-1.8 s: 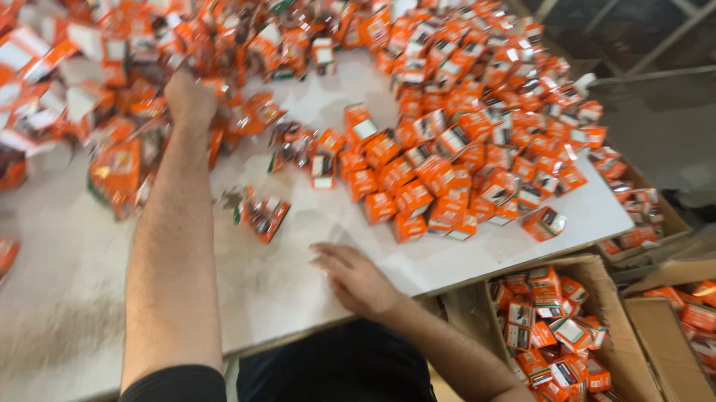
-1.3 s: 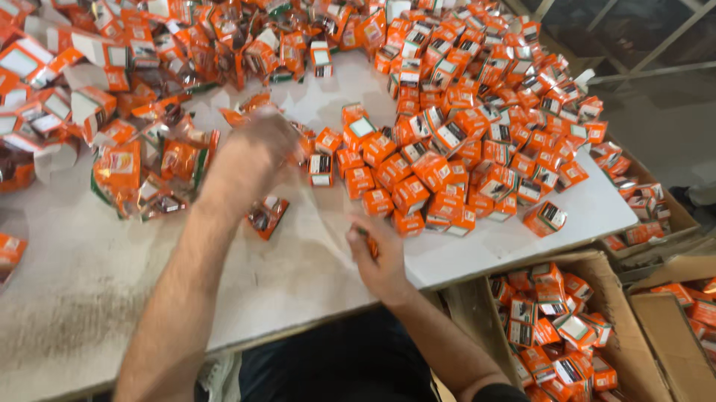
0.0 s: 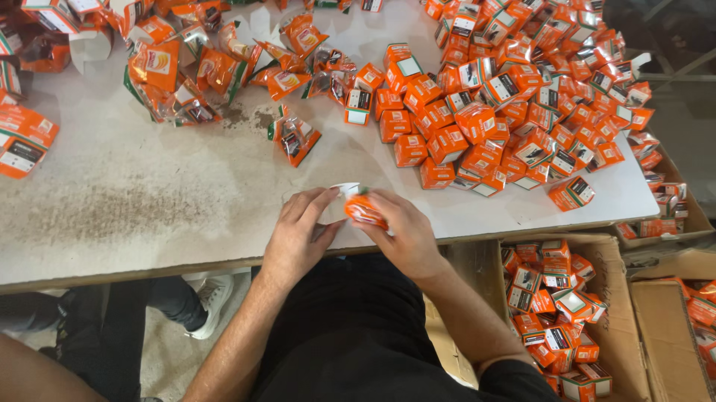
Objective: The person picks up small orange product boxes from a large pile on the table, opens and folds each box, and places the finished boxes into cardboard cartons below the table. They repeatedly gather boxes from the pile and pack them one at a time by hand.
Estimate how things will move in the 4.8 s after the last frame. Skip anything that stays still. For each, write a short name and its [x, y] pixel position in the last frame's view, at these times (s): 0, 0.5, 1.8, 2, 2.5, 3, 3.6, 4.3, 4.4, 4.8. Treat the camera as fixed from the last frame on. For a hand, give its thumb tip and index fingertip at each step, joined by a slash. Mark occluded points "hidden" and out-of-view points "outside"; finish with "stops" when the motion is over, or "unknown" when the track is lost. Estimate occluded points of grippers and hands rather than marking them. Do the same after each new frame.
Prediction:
small orange product box: [339, 205] [337, 202] [327, 200] [336, 201] [338, 209] [341, 208] [381, 164] [418, 8] stops
orange plastic parts packet: [364, 210] [339, 207] [335, 204] hidden hidden hidden hidden hidden hidden hidden
orange plastic parts packet: [294, 136] [294, 136] [294, 136] [294, 136] [294, 136] [294, 136] [294, 136] [331, 188] [335, 200] [337, 210]
left hand: [338, 224]/[335, 191] [337, 223]/[329, 193] [331, 228]/[324, 208] [333, 226]/[330, 210] [332, 225]/[319, 207] [339, 228]/[323, 202] [327, 230]/[321, 208] [184, 41]/[173, 34] [148, 22]/[140, 5] [199, 25]/outside
right hand: [358, 227]/[373, 196] [355, 210]/[345, 193] [342, 224]/[344, 187] [347, 223]/[337, 199] [344, 237]/[337, 203] [345, 222]/[337, 200] [386, 188]/[382, 167] [326, 210]/[327, 157] [326, 222]/[332, 181] [336, 215]/[318, 203]

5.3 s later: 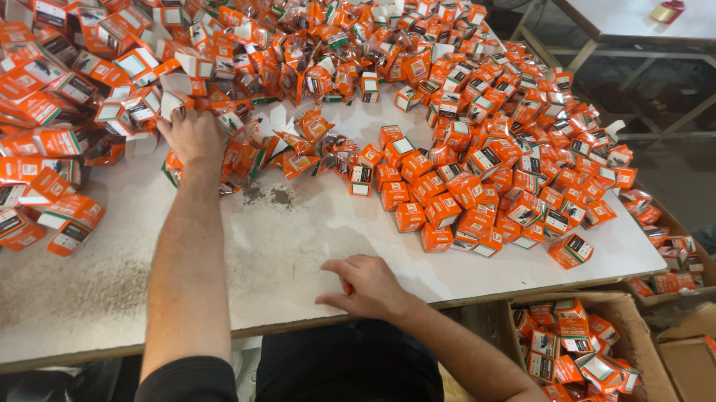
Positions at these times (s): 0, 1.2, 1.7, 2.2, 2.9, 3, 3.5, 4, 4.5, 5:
small orange product box: [177, 108] [327, 265] [344, 269] [342, 269] [347, 262] [347, 262] [341, 262] [348, 277] [345, 276] hidden
orange plastic parts packet: [348, 287] hidden [368, 275] [345, 267] [344, 266] [345, 267] hidden hidden hidden hidden
left hand: [220, 120]/[211, 115] [319, 297]/[311, 284] [338, 295]/[333, 258] [341, 293]/[336, 265] [342, 289]/[342, 266] [338, 293]/[342, 271] [341, 288]/[338, 274] [341, 295]/[328, 273] [340, 296]/[341, 283] [390, 245]/[382, 173]
right hand: [325, 299]/[329, 272] [343, 266]/[346, 266] [363, 295]/[386, 265] [359, 278]/[353, 268] [362, 275]/[363, 246] [362, 281]/[362, 252] [351, 284]/[342, 262] [351, 290]/[345, 269] [352, 293]/[344, 275] [467, 252]/[525, 207]

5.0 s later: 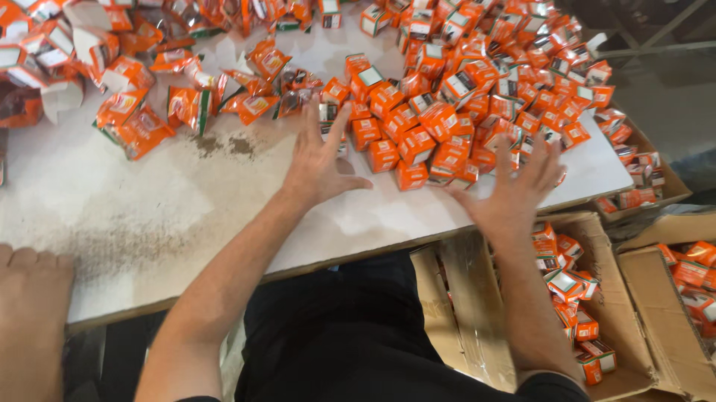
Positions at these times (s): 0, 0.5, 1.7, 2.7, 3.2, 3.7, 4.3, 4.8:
small orange product box: hidden hidden hidden hidden hidden [289, 42] outside outside
orange plastic parts packet: hidden hidden [291, 100] hidden hidden [292, 159] [323, 230] hidden
orange plastic parts packet: hidden hidden [303, 114] [276, 157] [275, 163] [295, 175] [311, 151] [311, 151]
orange plastic parts packet: [255, 107] [255, 107] [255, 107] [227, 139] [238, 151] [249, 164] stops
orange plastic parts packet: [246, 84] [246, 84] [246, 84] [223, 110] [235, 122] [249, 135] stops
orange plastic parts packet: [268, 59] [268, 59] [268, 59] [251, 81] [272, 97] [278, 108] stops
bunch of closed orange boxes: [423, 128] [431, 118] [447, 77] [430, 72] stops
left hand: [365, 187]/[351, 110] [388, 158]/[387, 75] [420, 171]/[433, 110] [274, 26]/outside [305, 58]/[308, 33] [295, 60]/[295, 25] [296, 10]/outside [345, 23]/outside
right hand: [443, 187]/[501, 135] [437, 181]/[473, 121] [407, 155]/[429, 108] [248, 150]/[233, 95] [244, 165]/[230, 125] [286, 200]/[272, 156] [332, 254]/[315, 232] [337, 253]/[328, 243]

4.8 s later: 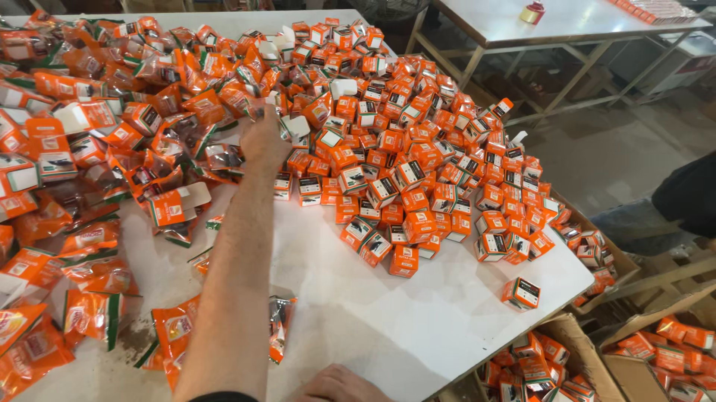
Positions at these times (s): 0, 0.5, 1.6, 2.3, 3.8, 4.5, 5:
small orange product box: [293, 130] [223, 200] [286, 393] [283, 395] [292, 396] [295, 390] [301, 398]
small orange product box: [260, 121] [211, 222] [261, 372] stops
left hand: [292, 143]/[272, 106] [232, 231]/[202, 188] outside outside/[269, 367] outside outside outside/[273, 392]
right hand: outside/[303, 398] [315, 365]/[302, 344] [300, 374]/[303, 365] outside/[284, 386] outside/[298, 400] outside/[306, 391] outside/[299, 395]

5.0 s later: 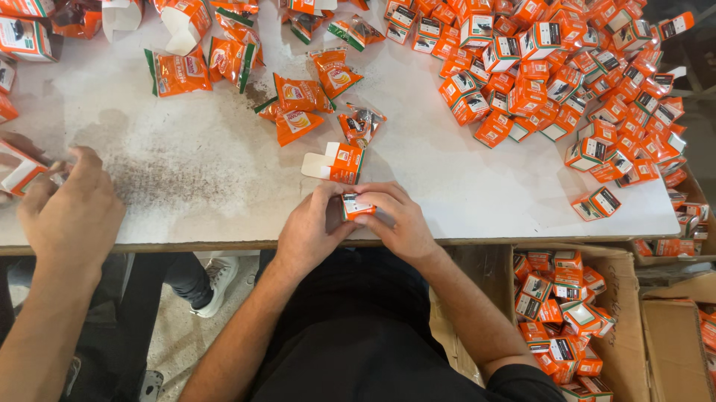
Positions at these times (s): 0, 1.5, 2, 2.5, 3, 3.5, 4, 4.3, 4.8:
small orange product box: [358, 205] [432, 97] stops
small orange product box: [339, 163] [341, 205] [358, 205] [361, 200] [354, 200] [359, 201] [360, 198] [361, 197] [359, 207]
orange plastic parts packet: [360, 123] hidden [392, 204] [402, 208] [382, 208] [360, 207] [360, 206] hidden hidden
left hand: [357, 224]/[340, 188] [320, 227]/[326, 211] [337, 232]/[340, 216] [361, 219]/[351, 186] [354, 224]/[352, 190] [360, 222]/[356, 195] [356, 222]/[356, 201] [353, 224]/[358, 206] [352, 223]/[342, 206]
right hand: [359, 219]/[359, 199] [367, 187]/[373, 186] [376, 196]/[382, 191] [397, 227]/[401, 191] [367, 236]/[349, 211] [367, 212]/[369, 195] [365, 219]/[361, 192] [364, 226]/[362, 199] [363, 230]/[359, 202]

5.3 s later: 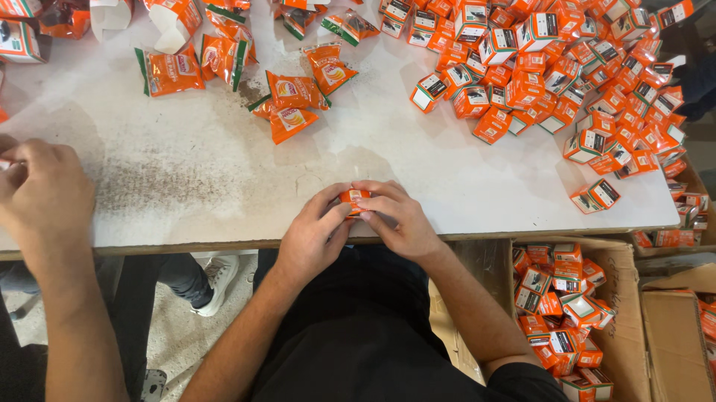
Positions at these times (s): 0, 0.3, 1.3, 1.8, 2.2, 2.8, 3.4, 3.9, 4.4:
small orange product box: outside outside outside outside outside [358, 204] [350, 198] [350, 195] [345, 187]
orange plastic parts packet: [291, 123] [291, 123] [328, 159] [330, 201] [358, 192] [388, 195] [377, 188] [386, 194] [352, 200]
orange plastic parts packet: [295, 92] [295, 92] [314, 99] [311, 116] stops
left hand: [352, 222]/[353, 205] [350, 220]/[349, 205] [318, 142]/[324, 126] [302, 25]/outside [318, 32]/outside [332, 217]/[336, 202] [338, 219]/[334, 204] [349, 211]/[340, 178] [344, 218]/[344, 177]
right hand: [365, 214]/[356, 199] [365, 218]/[355, 204] [331, 176]/[324, 144] [322, 218]/[324, 187] [362, 201]/[347, 184] [370, 187]/[377, 174] [366, 182]/[362, 176] [382, 214]/[389, 175] [358, 219]/[342, 201]

